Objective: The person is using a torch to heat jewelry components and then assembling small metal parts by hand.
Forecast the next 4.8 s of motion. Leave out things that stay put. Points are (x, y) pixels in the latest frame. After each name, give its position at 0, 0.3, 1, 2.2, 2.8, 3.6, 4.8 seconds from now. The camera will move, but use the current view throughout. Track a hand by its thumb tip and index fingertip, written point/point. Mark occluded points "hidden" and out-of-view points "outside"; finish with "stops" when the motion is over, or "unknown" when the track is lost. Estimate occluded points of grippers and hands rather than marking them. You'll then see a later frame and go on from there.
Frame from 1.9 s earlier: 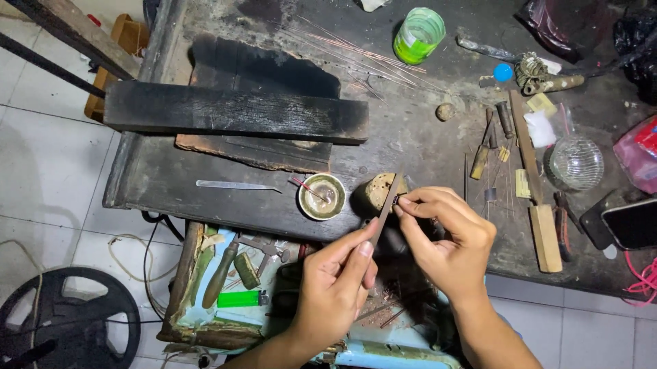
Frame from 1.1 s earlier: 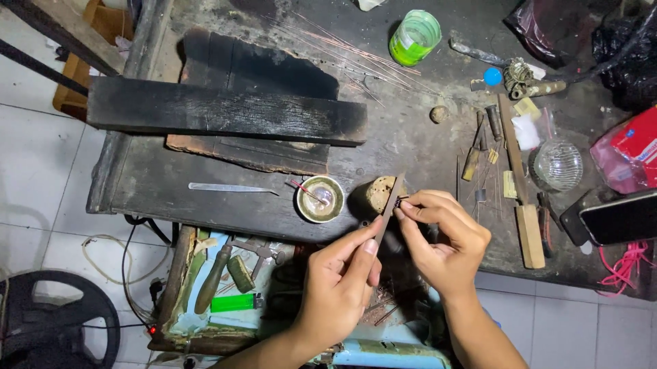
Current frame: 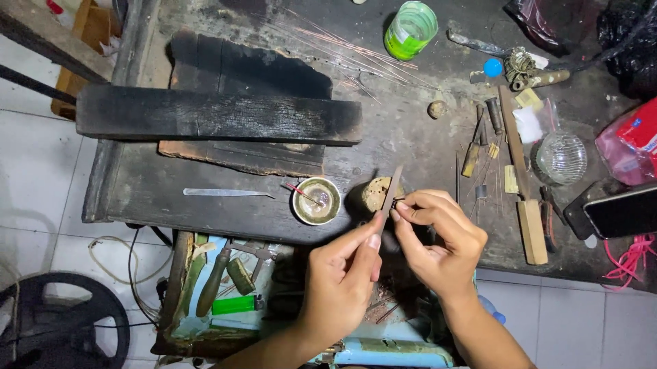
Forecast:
flat metal hand file: (387, 206) (386, 207) (384, 212) (387, 199) (388, 199) (390, 187) (390, 191)
left hand: (374, 237)/(387, 210) (374, 235)/(388, 211) (375, 241)/(387, 215) (377, 229)/(388, 203) stops

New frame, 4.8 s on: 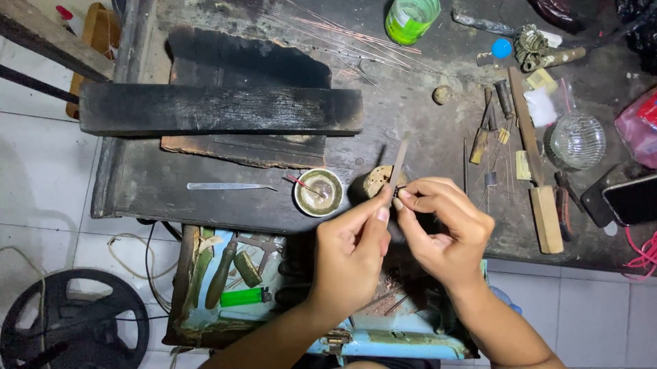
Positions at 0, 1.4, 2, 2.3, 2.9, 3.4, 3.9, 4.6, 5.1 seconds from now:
flat metal hand file: (393, 181) (394, 178) (391, 191) (392, 188) (371, 180) (421, 211) (423, 210) (323, 296) (362, 287)
beaded copper jewelry piece: (397, 192) (397, 190) (397, 191) (397, 191) (400, 200) (432, 257) (430, 254) (448, 239) (475, 242)
left hand: (382, 216)/(393, 191) (382, 216)/(392, 191) (382, 218)/(391, 193) (381, 218)/(392, 195) (376, 214)/(375, 183) (421, 258)/(425, 252) (423, 260)/(425, 252) (313, 309)/(319, 289) (346, 279)/(351, 269)
right hand: (402, 199)/(407, 207) (402, 198)/(407, 207) (403, 198)/(409, 208) (403, 198)/(407, 208) (404, 207)/(409, 212) (432, 261)/(437, 257) (429, 258)/(433, 258) (457, 246)/(460, 226) (482, 248)/(489, 232)

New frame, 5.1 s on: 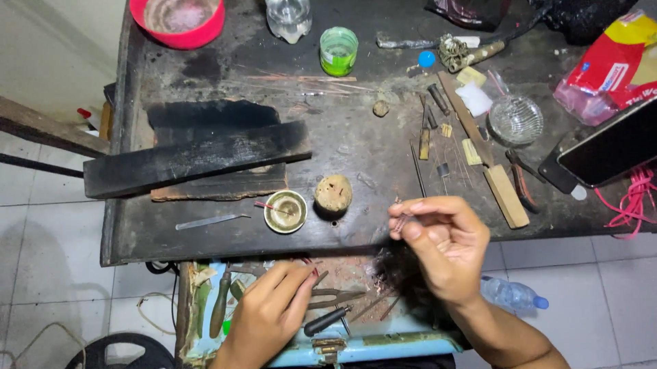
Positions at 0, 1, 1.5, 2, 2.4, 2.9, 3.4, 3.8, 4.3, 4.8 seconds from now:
flat metal hand file: (316, 282) (289, 298) (275, 306) hidden hidden hidden hidden hidden hidden hidden
beaded copper jewelry piece: (401, 222) (396, 233) (346, 237) (334, 248) (334, 248) (336, 254) (338, 253) (338, 253) (340, 258) (342, 261)
left hand: (312, 281)/(315, 272) (356, 238)/(358, 233) (305, 242)/(305, 236) (318, 249)/(321, 238) (321, 250)/(323, 242) (323, 254)/(327, 247) (325, 253)/(329, 246) (327, 253)/(327, 248) (328, 255)/(331, 247) (330, 263)/(350, 259)
right hand: (408, 226)/(411, 211) (404, 240)/(404, 210) (348, 253)/(348, 225) (340, 255)/(331, 240) (338, 253)/(330, 240) (330, 259)/(333, 242) (331, 257)/(333, 245) (331, 257)/(333, 244) (330, 260)/(333, 248) (329, 262)/(331, 250)

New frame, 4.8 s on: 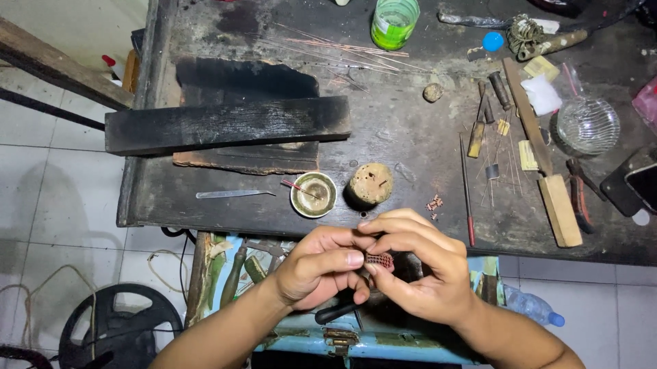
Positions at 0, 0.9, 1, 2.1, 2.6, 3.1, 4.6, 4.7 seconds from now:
beaded copper jewelry piece: (379, 261) (376, 272) (377, 273) (373, 274) (372, 275) (376, 263) (368, 249) (364, 244)
left hand: (362, 260)/(384, 258) (362, 273)/(376, 274) (363, 273)/(377, 275) (356, 274)/(379, 269) (356, 271)/(380, 278) (360, 260)/(366, 256) (356, 250)/(355, 250) (351, 246)/(358, 240)
right hand: (368, 262)/(371, 249) (362, 276)/(368, 261) (363, 277)/(369, 261) (359, 275)/(365, 260) (354, 276)/(362, 261) (361, 266)/(366, 251) (398, 270)/(411, 228) (432, 260)/(444, 224)

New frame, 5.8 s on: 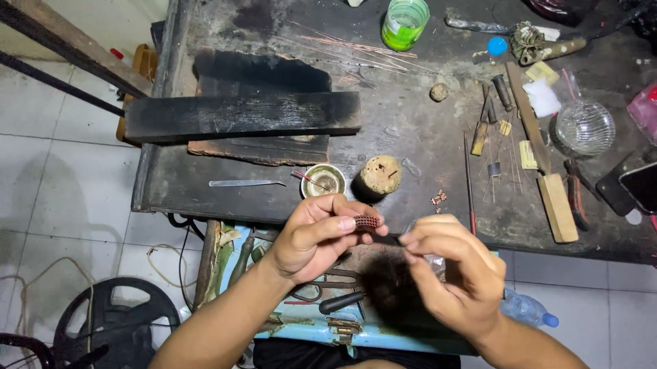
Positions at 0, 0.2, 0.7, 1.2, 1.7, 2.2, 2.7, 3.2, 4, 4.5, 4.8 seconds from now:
beaded copper jewelry piece: (365, 222) (370, 228) (372, 230) (373, 232) (373, 232) (378, 228) (379, 233) (379, 236) (374, 240) (377, 237) (380, 237)
left hand: (352, 224)/(353, 221) (353, 229)/(353, 227) (360, 236)/(358, 231) (363, 237)/(360, 234) (364, 237)/(361, 233) (366, 233)/(360, 236) (367, 240)/(353, 244) (364, 244)/(364, 242) (362, 246)/(362, 244) (363, 240)/(366, 233) (365, 239)/(371, 233)
right hand: (406, 248)/(410, 247) (379, 240)/(376, 235) (377, 237)/(376, 233) (380, 238)/(377, 236) (383, 237)/(378, 236) (380, 235)/(384, 229) (385, 244)/(395, 239) (384, 247)/(395, 246) (378, 248)/(389, 250) (378, 244)/(391, 241) (381, 246)/(393, 242)

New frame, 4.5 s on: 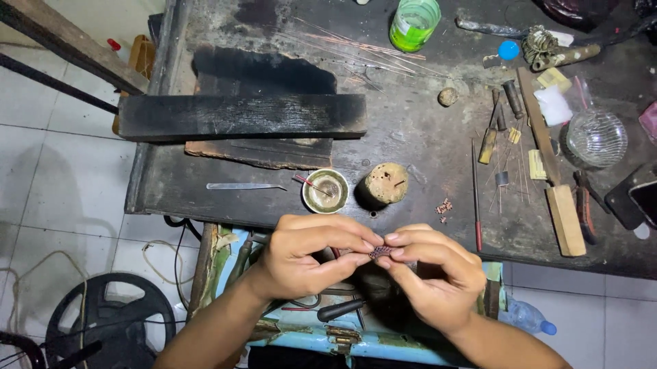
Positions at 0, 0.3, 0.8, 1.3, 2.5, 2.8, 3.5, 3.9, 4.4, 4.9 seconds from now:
left hand: (367, 256)/(370, 249) (368, 256)/(375, 250) (371, 257)/(381, 252) (372, 253)/(380, 253) (366, 248)/(376, 251) (367, 249)/(378, 253) (369, 253)/(378, 255) (371, 254)/(376, 257) (370, 250)/(374, 244) (372, 248)/(378, 234)
right hand: (381, 258)/(395, 255) (385, 261)/(397, 258) (386, 263)/(402, 266) (385, 267)/(400, 267) (385, 272)/(397, 267) (381, 273)/(397, 268) (379, 272)/(396, 270) (381, 273)/(396, 270) (381, 262)/(397, 250) (388, 247)/(399, 238)

